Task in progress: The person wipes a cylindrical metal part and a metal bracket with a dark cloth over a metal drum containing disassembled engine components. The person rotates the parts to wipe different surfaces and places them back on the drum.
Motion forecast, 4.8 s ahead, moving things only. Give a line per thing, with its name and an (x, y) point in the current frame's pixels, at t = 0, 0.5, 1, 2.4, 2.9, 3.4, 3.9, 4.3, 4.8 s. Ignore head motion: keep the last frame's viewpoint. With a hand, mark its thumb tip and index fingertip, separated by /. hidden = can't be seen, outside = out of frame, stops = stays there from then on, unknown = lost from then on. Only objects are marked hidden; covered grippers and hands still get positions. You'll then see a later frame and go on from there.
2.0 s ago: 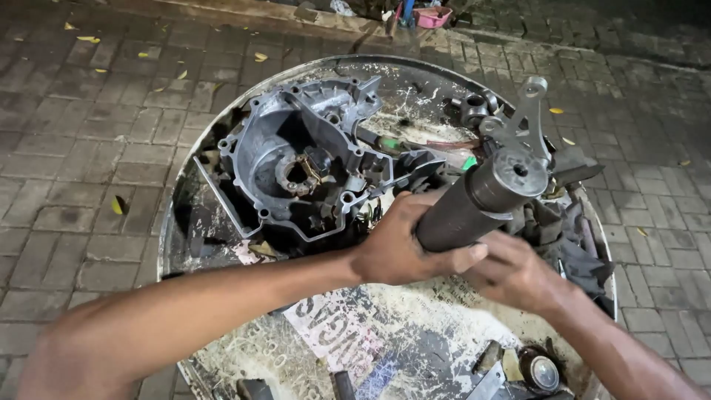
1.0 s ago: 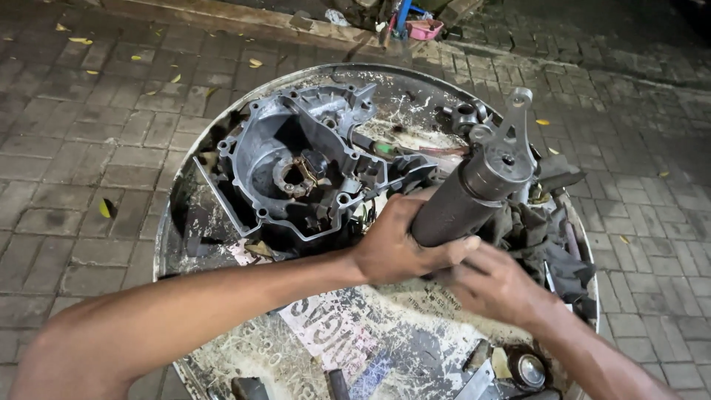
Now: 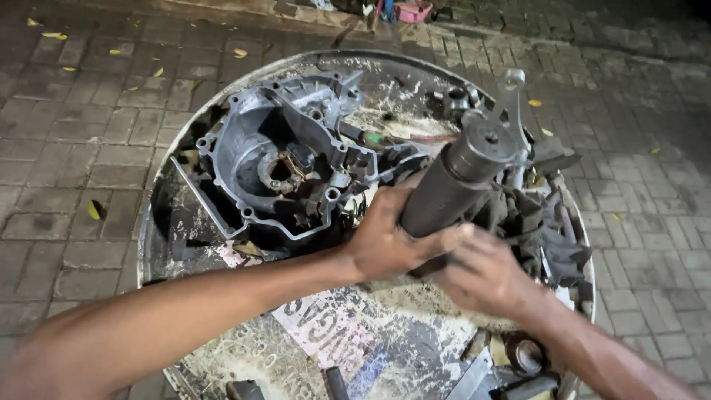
dark cylindrical metal tube: (444, 193) (446, 197) (428, 181) (437, 179) (434, 183) (432, 193) (428, 182) (437, 190) (455, 217)
dark cloth: (489, 216) (493, 212) (495, 227) (491, 211) (485, 216) (483, 216) (478, 210) (483, 222) (498, 240)
left hand: (482, 234)/(469, 213) (463, 246)/(470, 199) (457, 214)/(446, 205) (466, 217)/(456, 209) (461, 219)/(447, 211) (465, 226)/(451, 221) (453, 220)/(446, 216) (454, 228)/(458, 216) (469, 264)/(488, 202)
right hand: (427, 266)/(437, 272) (431, 266)/(420, 266) (494, 181)/(497, 181) (452, 245)/(449, 247) (434, 266)/(431, 269) (442, 261)/(443, 267) (439, 249)/(440, 241) (462, 271)/(463, 275) (463, 286)/(465, 286)

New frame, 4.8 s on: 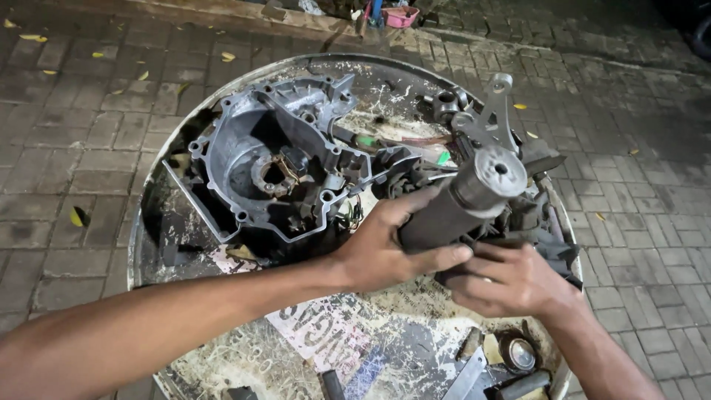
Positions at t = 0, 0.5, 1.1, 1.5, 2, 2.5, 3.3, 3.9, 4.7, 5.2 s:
dark cylindrical metal tube: (449, 216) (428, 216) (414, 206) (432, 216) (422, 213) (427, 216) (437, 221) (444, 221) (443, 225) (445, 230)
dark cloth: (489, 238) (484, 241) (472, 236) (470, 237) (468, 233) (459, 237) (454, 249) (458, 247) (457, 248) (457, 254)
left hand: (463, 260)/(479, 201) (449, 254)/(445, 248) (444, 240)/(432, 241) (470, 251)/(464, 236) (443, 249)/(433, 247) (452, 254)/(434, 250) (455, 254)/(424, 252) (461, 258)/(425, 255) (461, 257)/(427, 255) (464, 261)/(433, 256)
right hand: (455, 284)/(457, 284) (467, 243)/(467, 231) (468, 235)/(463, 219) (429, 244)/(423, 218) (432, 238)/(424, 201) (418, 246)/(410, 229) (423, 276)/(415, 223) (416, 284)/(411, 228) (410, 276)/(413, 221) (435, 243)/(442, 195)

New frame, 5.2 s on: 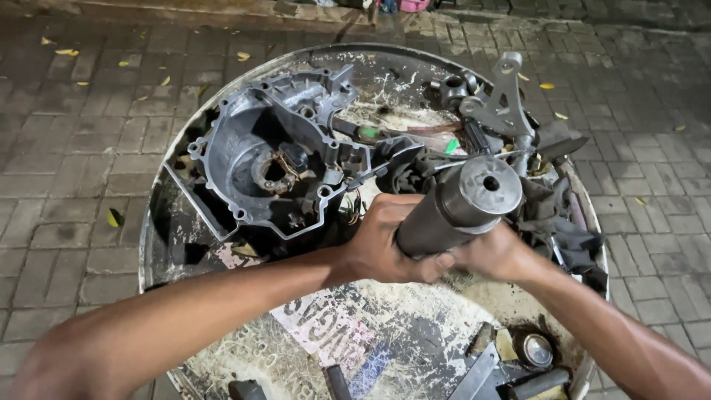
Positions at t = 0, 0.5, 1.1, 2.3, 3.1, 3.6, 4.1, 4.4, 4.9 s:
dark cloth: (462, 246) (502, 251) (472, 246) (470, 240) (470, 237) (502, 246) (480, 240) stops
left hand: (459, 255)/(429, 250) (448, 268)/(445, 247) (457, 256)/(446, 248) (454, 255)/(446, 239) (457, 250)/(437, 244) (455, 252)/(443, 239) (457, 247)/(448, 238) (454, 247)/(447, 236) (454, 249)/(445, 243)
right hand: (439, 235)/(445, 185) (479, 187)/(509, 150) (433, 255)/(430, 212) (429, 239)/(418, 221) (432, 256)/(422, 229) (483, 202)/(486, 155) (456, 267)/(450, 274) (457, 261)/(458, 265) (452, 267)/(454, 272)

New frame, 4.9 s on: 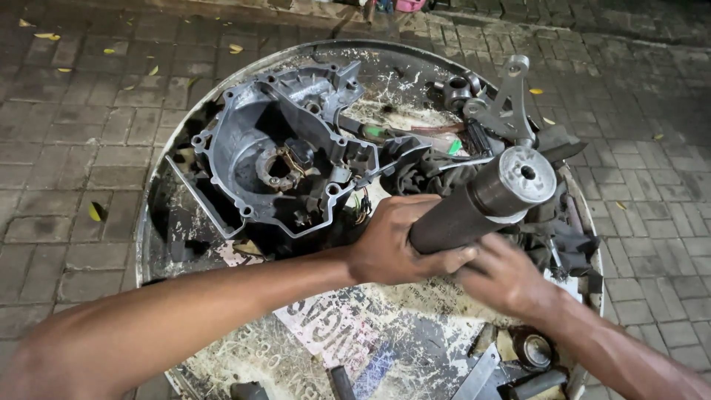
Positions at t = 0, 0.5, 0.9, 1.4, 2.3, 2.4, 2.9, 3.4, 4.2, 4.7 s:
dark cloth: (483, 244) (487, 239) (487, 243) (487, 241) (495, 238) (497, 240) (511, 248) (490, 246) (481, 248) (485, 253)
left hand: (470, 253)/(457, 246) (470, 251)/(453, 245) (472, 250)/(454, 246) (473, 250)/(451, 247) (467, 253)/(445, 248) (469, 250)/(443, 248) (467, 255)/(449, 245) (479, 250)/(459, 242) (481, 248)/(468, 234) (481, 248)/(465, 233)
right hand: (456, 271)/(458, 276) (442, 279)/(436, 285) (476, 240)/(477, 241) (450, 273)/(454, 282) (447, 276)/(446, 280) (441, 283)/(437, 283) (509, 189)/(510, 173) (457, 260)/(447, 236) (439, 264)/(446, 243) (450, 269)/(438, 232)

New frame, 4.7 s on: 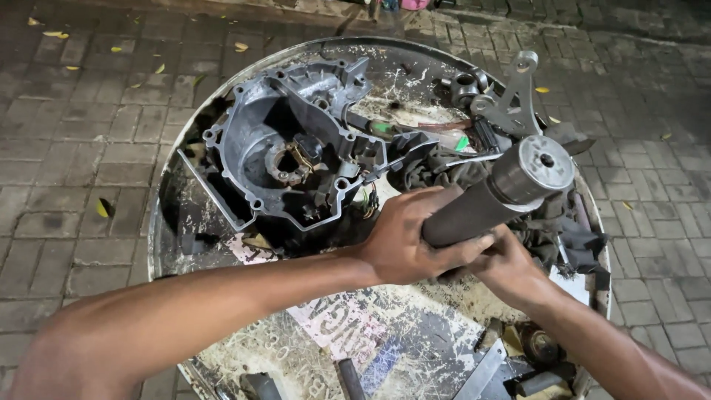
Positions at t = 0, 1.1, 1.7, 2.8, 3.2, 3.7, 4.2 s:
dark cloth: (490, 247) (487, 251) (484, 246) (493, 242) (487, 252) (481, 250) (475, 247)
right hand: (455, 263)/(443, 227) (457, 256)/(443, 233) (442, 261)/(433, 226) (435, 266)/(433, 214) (449, 271)/(443, 236) (435, 267)/(429, 234) (448, 251)/(434, 219)

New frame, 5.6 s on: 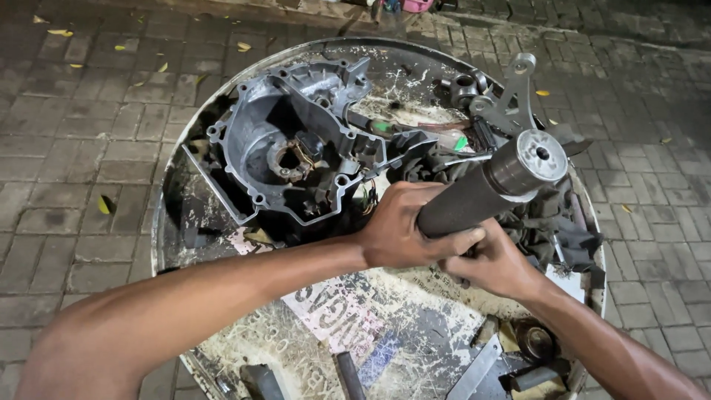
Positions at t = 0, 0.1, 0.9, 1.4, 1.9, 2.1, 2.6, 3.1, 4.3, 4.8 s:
dark cylindrical metal tube: (471, 200) (471, 198) (468, 197) (462, 201) (437, 187) (454, 189) (472, 195) (444, 182) (446, 197) (443, 193)
dark cloth: (472, 249) (471, 247) (507, 238) (517, 239) (501, 226) (494, 229) (517, 241) (487, 222) (473, 244) (473, 236)
left hand: (475, 233)/(465, 225) (475, 231)/(461, 225) (471, 238)/(464, 223) (473, 237)/(464, 220) (468, 215)/(462, 200) (473, 215)/(466, 200) (473, 229)/(458, 212) (468, 207)/(464, 179) (474, 222)/(471, 218) (473, 217)/(476, 188)
right hand: (440, 253)/(430, 214) (443, 254)/(436, 215) (499, 215)/(507, 176) (496, 205)/(478, 165) (436, 246)/(419, 212) (438, 243)/(416, 217) (449, 212)/(438, 172) (459, 230)/(452, 172) (451, 263)/(451, 228) (452, 257)/(466, 251)

